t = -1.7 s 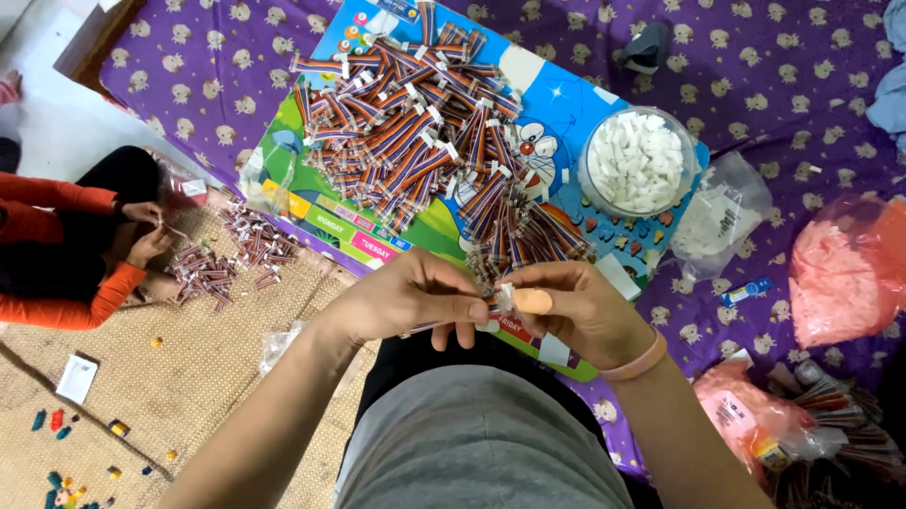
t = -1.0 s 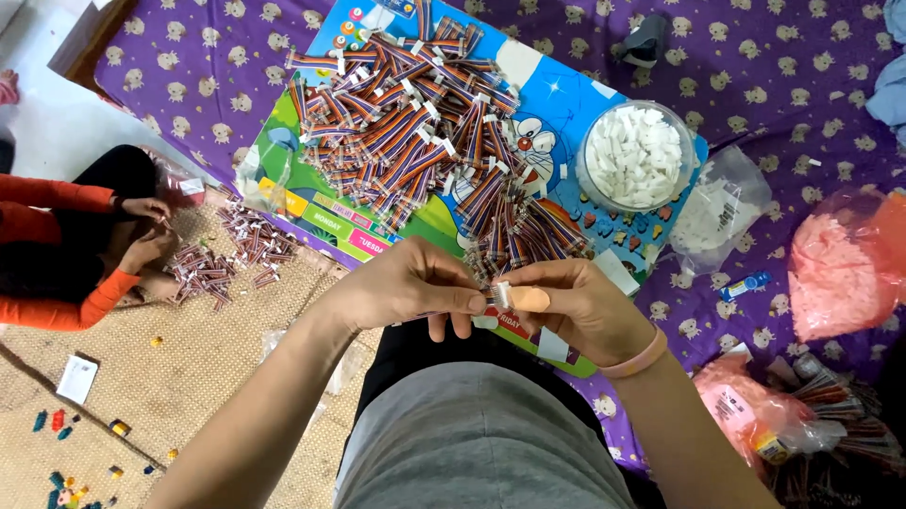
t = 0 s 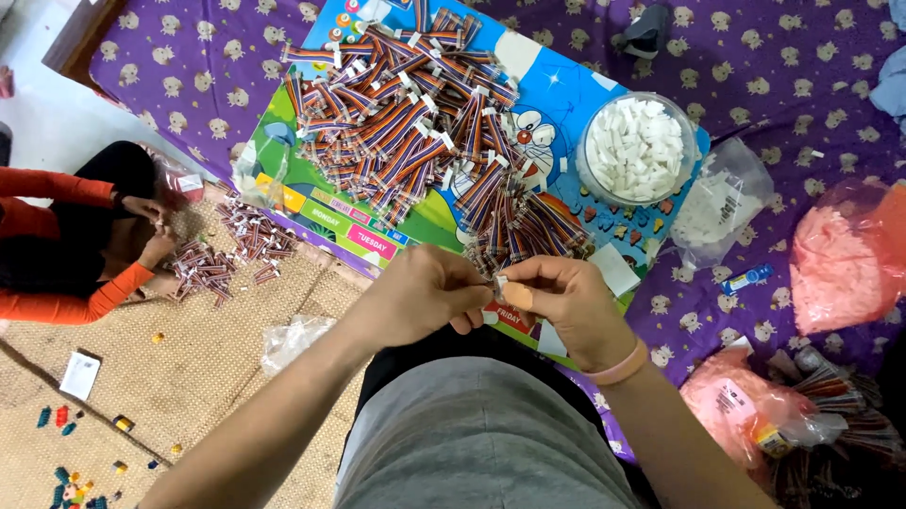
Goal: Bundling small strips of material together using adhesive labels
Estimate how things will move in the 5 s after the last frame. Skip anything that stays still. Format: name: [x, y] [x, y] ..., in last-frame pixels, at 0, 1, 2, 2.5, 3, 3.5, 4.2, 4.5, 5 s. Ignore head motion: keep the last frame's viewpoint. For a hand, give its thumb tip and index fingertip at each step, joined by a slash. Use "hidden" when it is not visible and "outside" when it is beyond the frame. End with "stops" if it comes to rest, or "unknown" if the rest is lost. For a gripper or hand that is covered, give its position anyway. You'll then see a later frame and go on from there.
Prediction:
striped ribbon cable: [488, 290] [481, 285] [491, 279] [419, 138] [421, 148] stops
striped ribbon cable: hidden hidden hidden hidden [517, 272] [507, 289] [503, 254] [487, 265] [484, 296]
small white connector: [501, 286] [491, 285] [502, 280] [476, 210] [448, 136] stops
small white connector: hidden hidden hidden hidden hidden hidden [532, 267] [504, 263] [500, 297]
left hand: [489, 298]/[488, 310] [471, 287]/[470, 306] [492, 284]/[481, 288] [449, 197]/[453, 161] [537, 261]/[540, 274] [512, 244]/[523, 250] [510, 262]/[513, 276] [502, 277]/[508, 287] [493, 311]/[499, 323]
right hand: [506, 289]/[500, 279] [492, 289]/[490, 282] [501, 290]/[498, 282] [558, 257]/[569, 261] [525, 278]/[521, 288] [521, 316]/[520, 323] [539, 253]/[519, 227] [519, 269]/[501, 244] [499, 305]/[494, 284]

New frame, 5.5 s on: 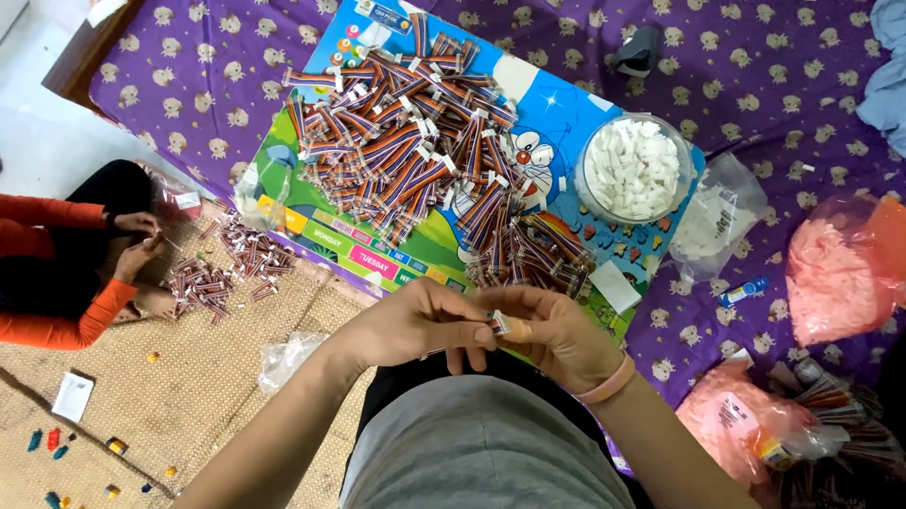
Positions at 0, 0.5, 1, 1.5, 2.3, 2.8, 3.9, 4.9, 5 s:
striped ribbon cable: [478, 325] [445, 335] [448, 330] [489, 316] [495, 299] [492, 295] [488, 297] [502, 286] [501, 284]
small white connector: [500, 322] [502, 321] [505, 318] [506, 318] [502, 302] [499, 296] [497, 298] [505, 292] [505, 291]
left hand: [491, 339]/[500, 346] [484, 335]/[484, 345] [488, 333]/[487, 340] [489, 320]/[490, 330] [501, 309]/[500, 330] [492, 307]/[494, 334] [481, 298]/[478, 309] [500, 293]/[488, 291] [500, 292]/[485, 289]
right hand: [493, 321]/[478, 294] [514, 326]/[494, 303] [519, 322]/[498, 299] [511, 320]/[499, 303] [509, 304]/[502, 291] [501, 298]/[495, 286] [502, 303]/[494, 292] [511, 297]/[505, 285] [512, 296]/[504, 284]

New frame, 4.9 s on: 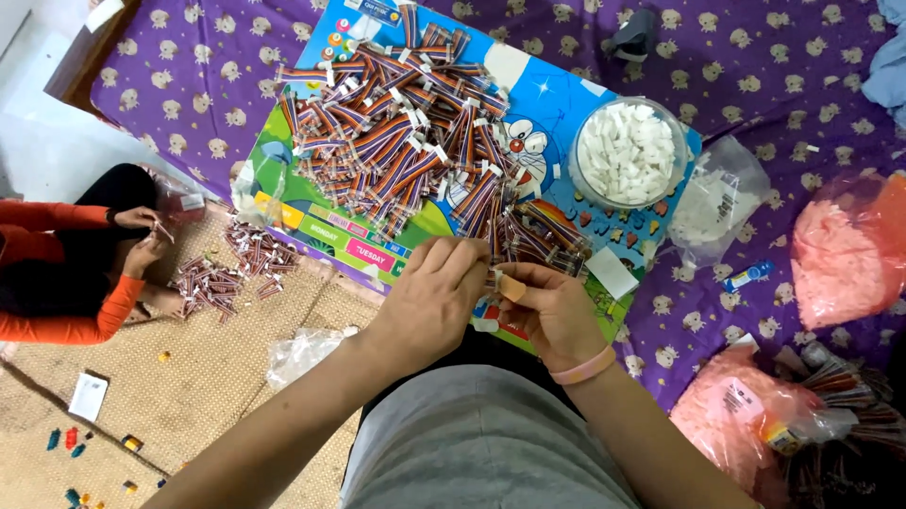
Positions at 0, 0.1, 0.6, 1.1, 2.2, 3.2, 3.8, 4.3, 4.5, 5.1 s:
striped ribbon cable: [490, 273] [490, 271] [489, 251] [418, 164] [401, 141] stops
striped ribbon cable: hidden hidden hidden hidden [477, 259] [453, 337] [460, 263] [445, 322] [445, 324] [433, 323]
small white connector: [497, 280] [497, 279] [492, 274] hidden [433, 135] stops
small white connector: hidden hidden hidden hidden hidden hidden [494, 277] [485, 295] [486, 302] [495, 299]
left hand: [489, 280]/[477, 278] [489, 279]/[475, 277] [480, 277]/[478, 274] [428, 176]/[424, 158] [499, 251]/[505, 270] [488, 305]/[499, 313] [470, 274]/[477, 285] [472, 315]/[481, 319] [478, 319]/[486, 326] [474, 324]/[480, 333]
right hand: [504, 285]/[498, 274] [505, 284]/[497, 273] [493, 274]/[489, 267] [542, 257]/[548, 247] [487, 292]/[504, 329] [472, 274]/[476, 294] [508, 280]/[481, 234] [498, 293]/[486, 284] [489, 309]/[479, 306] [509, 300]/[491, 287]

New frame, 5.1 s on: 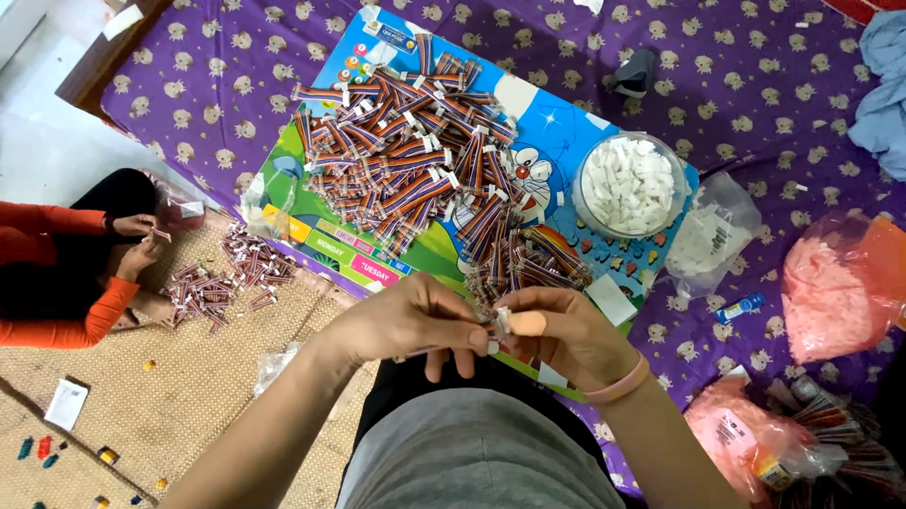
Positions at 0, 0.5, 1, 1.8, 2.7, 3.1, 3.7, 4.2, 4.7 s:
striped ribbon cable: [442, 341] [438, 333] [440, 335] [443, 335] [485, 321] [485, 313] [485, 311] [484, 295] [388, 152]
small white connector: [503, 320] [499, 319] [498, 322] [499, 325] [498, 323] [497, 312] [496, 313] [494, 297] [461, 244]
left hand: [486, 344]/[490, 352] [485, 333]/[484, 343] [486, 336]/[487, 346] [487, 340]/[486, 346] [490, 337]/[489, 339] [491, 326]/[493, 338] [483, 317]/[475, 336] [481, 299]/[481, 323] [423, 197]/[428, 176]
right hand: [516, 321]/[498, 307] [516, 320]/[500, 306] [515, 324]/[499, 309] [512, 329]/[499, 315] [503, 328]/[500, 317] [499, 315]/[494, 309] [497, 318]/[495, 309] [499, 302]/[496, 292] [588, 185]/[600, 161]

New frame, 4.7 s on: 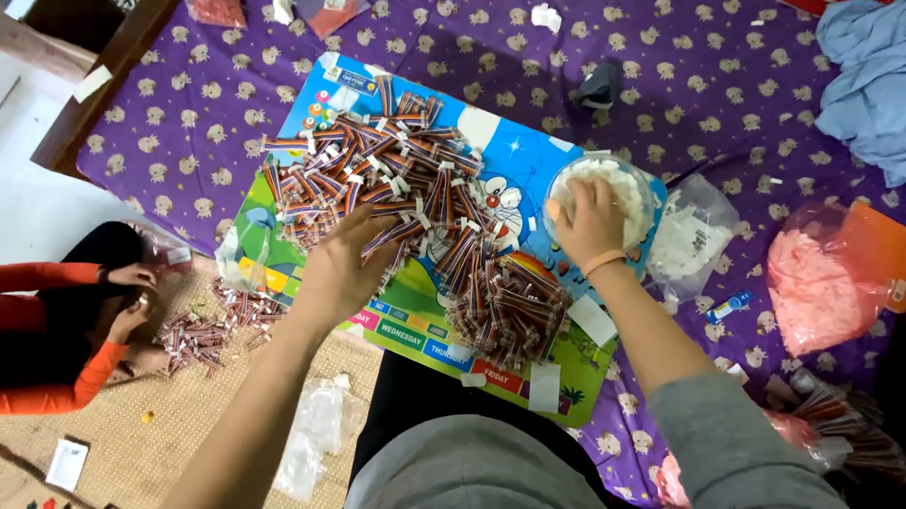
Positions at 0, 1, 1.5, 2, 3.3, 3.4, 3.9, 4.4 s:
striped ribbon cable: hidden hidden [513, 283] [467, 307] [458, 401] [457, 402] [438, 353] [436, 390]
small white connector: [435, 284] [356, 183] stops
handful of white connectors: hidden [632, 194] hidden hidden hidden hidden [497, 344] [500, 371]
left hand: [391, 246]/[395, 224] [528, 275]/[526, 274] [496, 271]/[512, 271] [495, 331]/[504, 337] [493, 387]/[472, 420] [496, 389]/[473, 423] [457, 339]/[466, 346] [461, 372]/[474, 375]
right hand: [560, 209]/[569, 185] [642, 164]/[625, 183] [546, 279]/[542, 317] [489, 337]/[488, 356] [471, 330]/[468, 340] [467, 329]/[462, 337] [484, 315]/[463, 305] [480, 354]/[460, 335]

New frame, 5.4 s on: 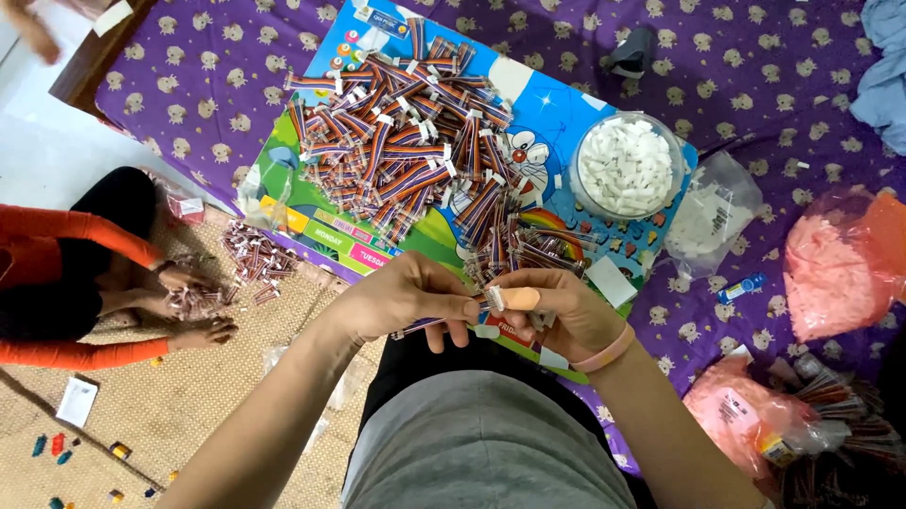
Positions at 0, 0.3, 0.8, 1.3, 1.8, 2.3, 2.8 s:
striped ribbon cable: [442, 317] [439, 317] [441, 316] [441, 318] [440, 321] [454, 320] [425, 290]
small white connector: [495, 298] [494, 299] [497, 300] [494, 302] [500, 303] [486, 282] hidden
left hand: [479, 316]/[481, 321] [477, 316]/[481, 321] [480, 316]/[481, 323] [480, 318]/[479, 324] [478, 316]/[482, 327] [471, 296]/[482, 305] [416, 298]/[430, 308]
right hand: [513, 298]/[490, 287] [513, 301]/[494, 287] [511, 303]/[496, 287] [513, 302]/[493, 289] [511, 294]/[495, 292] [497, 283]/[483, 284] [449, 277]/[441, 273]

